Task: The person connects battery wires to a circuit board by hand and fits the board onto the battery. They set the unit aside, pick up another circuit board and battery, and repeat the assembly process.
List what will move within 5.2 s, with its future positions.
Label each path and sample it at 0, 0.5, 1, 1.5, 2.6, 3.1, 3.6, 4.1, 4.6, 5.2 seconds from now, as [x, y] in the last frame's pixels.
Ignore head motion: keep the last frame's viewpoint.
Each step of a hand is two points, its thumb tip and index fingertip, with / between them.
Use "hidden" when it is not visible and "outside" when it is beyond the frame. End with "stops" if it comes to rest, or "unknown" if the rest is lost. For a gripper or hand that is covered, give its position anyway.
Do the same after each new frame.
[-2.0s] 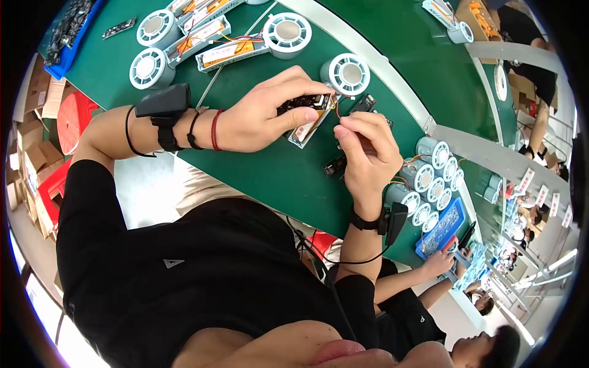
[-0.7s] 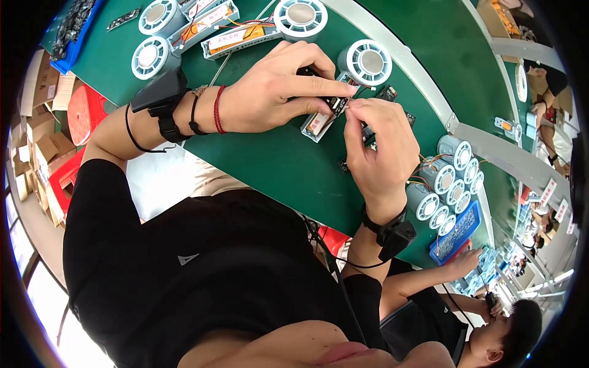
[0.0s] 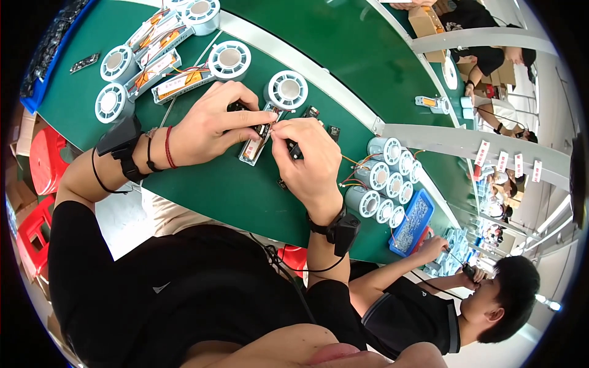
light blue handheld fan housing with battery: [271, 116] [271, 116] [271, 116] [271, 116] [271, 116] [271, 116] [271, 116] [271, 116] [271, 141] [278, 135]
narrow black circuit board: [250, 118] [250, 125] [250, 122] [249, 114] [250, 120] [253, 123] [255, 130] [250, 126] [252, 140] [245, 146]
left hand: [254, 136]/[276, 119] [252, 137]/[274, 121] [258, 135]/[275, 111] [256, 125]/[277, 102] [254, 128]/[276, 110] [255, 135]/[276, 116] [248, 132]/[277, 125] [251, 136]/[271, 118] [271, 137]/[276, 130] [269, 136]/[270, 136]
right hand: [278, 133]/[281, 131] [272, 135]/[283, 126] [291, 109]/[298, 106] [280, 116]/[283, 105] [277, 122]/[281, 109] [278, 129]/[284, 114] [276, 140]/[280, 117] [288, 131]/[294, 118] [285, 130]/[287, 122] [289, 125]/[294, 125]

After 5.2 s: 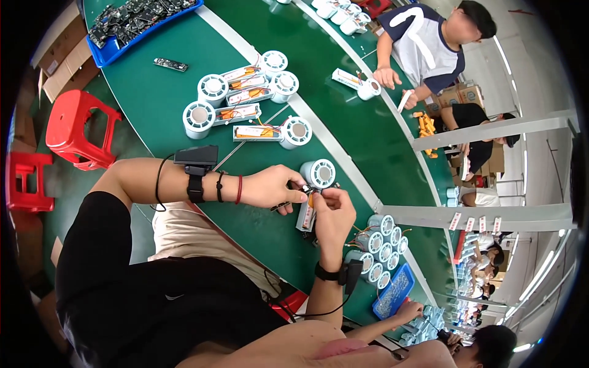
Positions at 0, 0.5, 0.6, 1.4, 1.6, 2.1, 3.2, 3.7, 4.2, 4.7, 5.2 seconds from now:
light blue handheld fan housing with battery: [313, 195] [316, 189] [316, 190] [317, 193] [314, 193] [313, 192] [360, 116] [365, 115] [365, 115] hidden hidden
light blue handheld fan housing with battery: [274, 133] [274, 133] [274, 133] [274, 133] [274, 133] [274, 133] [274, 133] [278, 129] [324, 166] stops
narrow black circuit board: [291, 196] [293, 195] [294, 201] [312, 213] [311, 210] [310, 209] hidden [357, 118] [357, 118] hidden hidden
narrow black circuit board: hidden hidden hidden hidden hidden hidden [314, 189] [336, 195] [333, 195] [305, 147] [304, 158]
left hand: [304, 194]/[302, 196] [312, 190]/[310, 192] [302, 194]/[301, 196] [316, 197]/[309, 193] [313, 195]/[305, 192] [313, 188]/[305, 189] [352, 123]/[358, 117] [266, 136]/[275, 121] [323, 184]/[335, 160] [310, 155]/[316, 143] [305, 161]/[322, 151]
right hand: [317, 190]/[320, 192] [314, 197]/[319, 185] [312, 202]/[319, 188] [321, 189]/[323, 184] [320, 190]/[322, 186] [319, 188]/[320, 186] [319, 185]/[331, 184] [350, 193]/[356, 189] [342, 193]/[343, 182] [311, 165]/[315, 160] [319, 163]/[322, 162]

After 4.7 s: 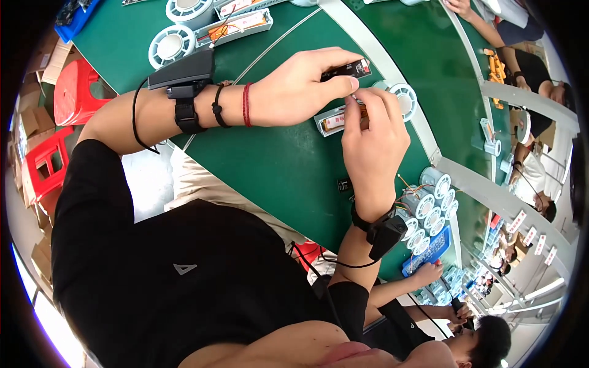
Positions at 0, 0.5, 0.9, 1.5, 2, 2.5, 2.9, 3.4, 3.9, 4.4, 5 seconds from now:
narrow black circuit board: [346, 71] [344, 88] [348, 89] [345, 84] [350, 87] [347, 88] [344, 91] [342, 93] [343, 83] [350, 93] [353, 99]
left hand: [353, 83]/[362, 67] [345, 92]/[371, 81] [337, 86]/[371, 87] [331, 87]/[370, 90] [335, 87]/[370, 89] [334, 88]/[369, 88] [330, 96]/[363, 97] [342, 106]/[363, 86] [349, 96]/[364, 81] [351, 106]/[376, 93] [349, 114]/[378, 102]
right hand: [355, 98]/[360, 91] [366, 97]/[371, 97] [362, 95]/[367, 98] [360, 97]/[363, 99] [365, 95]/[369, 97] [361, 95]/[367, 97] [361, 99]/[369, 97] [350, 119]/[361, 110] [382, 106]/[378, 105] [373, 103]/[373, 101] [379, 110]/[366, 110]

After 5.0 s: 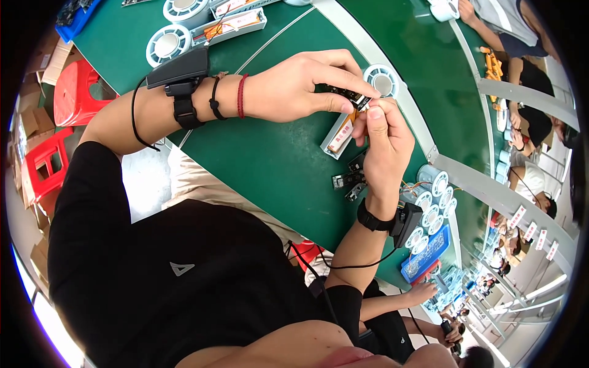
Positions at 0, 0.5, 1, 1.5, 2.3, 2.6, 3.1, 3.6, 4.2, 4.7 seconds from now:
light blue handheld fan housing with battery: [357, 110] [358, 112] [357, 115] [357, 115] [357, 115] [357, 115] [357, 115] [357, 115] [363, 120] [363, 123]
narrow black circuit board: [347, 95] [338, 103] [338, 99] [340, 118] [372, 116] [386, 124] [400, 128] [381, 141] [356, 124] [351, 130]
left hand: [343, 109]/[371, 97] [346, 109]/[371, 97] [339, 105]/[367, 94] [338, 116]/[364, 106] [335, 103]/[362, 99] [334, 109]/[361, 107] [327, 107]/[361, 114] [339, 120]/[360, 104] [347, 115]/[348, 106] [349, 116]/[349, 107]
right hand: [373, 105]/[360, 106] [373, 106]/[361, 103] [355, 106]/[357, 100] [372, 98]/[379, 85] [359, 107]/[373, 101] [358, 110]/[375, 108] [350, 117]/[368, 115] [347, 125]/[353, 117] [359, 119]/[363, 111] [362, 115]/[367, 107]

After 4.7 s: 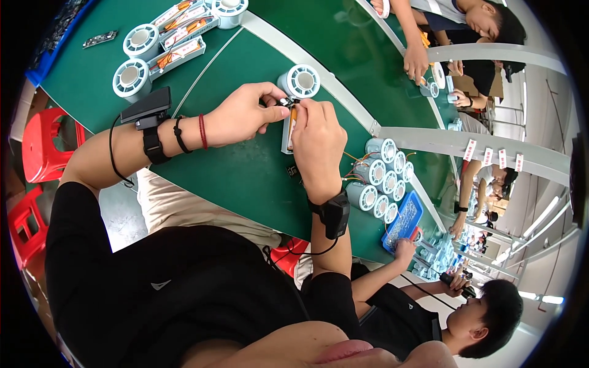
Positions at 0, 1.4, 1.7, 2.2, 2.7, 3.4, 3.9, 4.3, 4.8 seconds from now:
light blue handheld fan housing with battery: [294, 109] [273, 99] [265, 104] [296, 9] [296, 9] [296, 9] hidden hidden hidden
light blue handheld fan housing with battery: [156, 65] [156, 65] [156, 65] [149, 74] [281, 93] [285, 98] stops
narrow black circuit board: [276, 104] [264, 120] [259, 121] [297, 19] [297, 19] hidden hidden hidden hidden
narrow black circuit board: hidden hidden hidden [319, 132] [318, 133] [255, 77] [266, 102] [257, 111] [264, 100]
left hand: [286, 112]/[286, 106] [289, 121]/[278, 117] [287, 111]/[276, 102] [192, 85]/[193, 73] [257, 139]/[259, 136] [261, 75]/[267, 71] [268, 94]/[280, 88] [272, 92]/[281, 87] [272, 99]/[279, 87]
right hand: [298, 109]/[301, 101] [300, 118]/[302, 116] [289, 119]/[310, 118] [333, 60]/[348, 61] [320, 125]/[324, 118] [280, 109]/[279, 98] [278, 98]/[282, 93] [281, 92]/[283, 86] [284, 91]/[287, 84]

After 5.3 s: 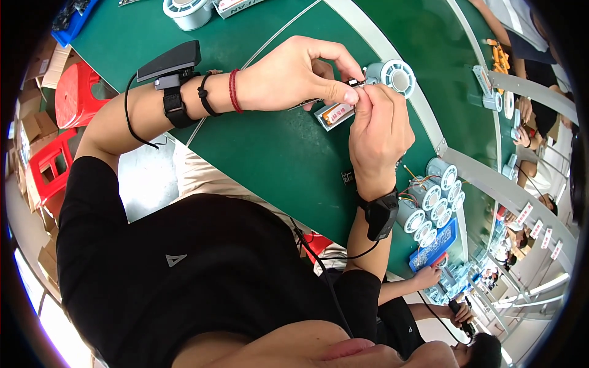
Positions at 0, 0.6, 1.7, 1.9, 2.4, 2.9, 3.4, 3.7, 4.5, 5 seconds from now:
narrow black circuit board: [327, 95] [295, 89] [333, 96] [324, 90] [323, 91] [326, 91] [327, 89] [326, 86] [325, 96] [315, 100]
left hand: [351, 97]/[356, 83] [326, 94]/[325, 90] [331, 112]/[343, 99] [336, 111]/[349, 92] [325, 112]/[345, 96] [327, 112]/[351, 96] [331, 111]/[353, 91] [331, 110]/[353, 88] [324, 112]/[347, 99] [316, 108]/[337, 111]
right hand: [359, 90]/[368, 86] [337, 99]/[346, 91] [348, 110]/[358, 96] [345, 130]/[351, 118] [367, 105]/[373, 94] [354, 107]/[361, 97] [356, 104]/[364, 104] [352, 103]/[362, 107] [346, 110]/[369, 107] [334, 95]/[330, 96]

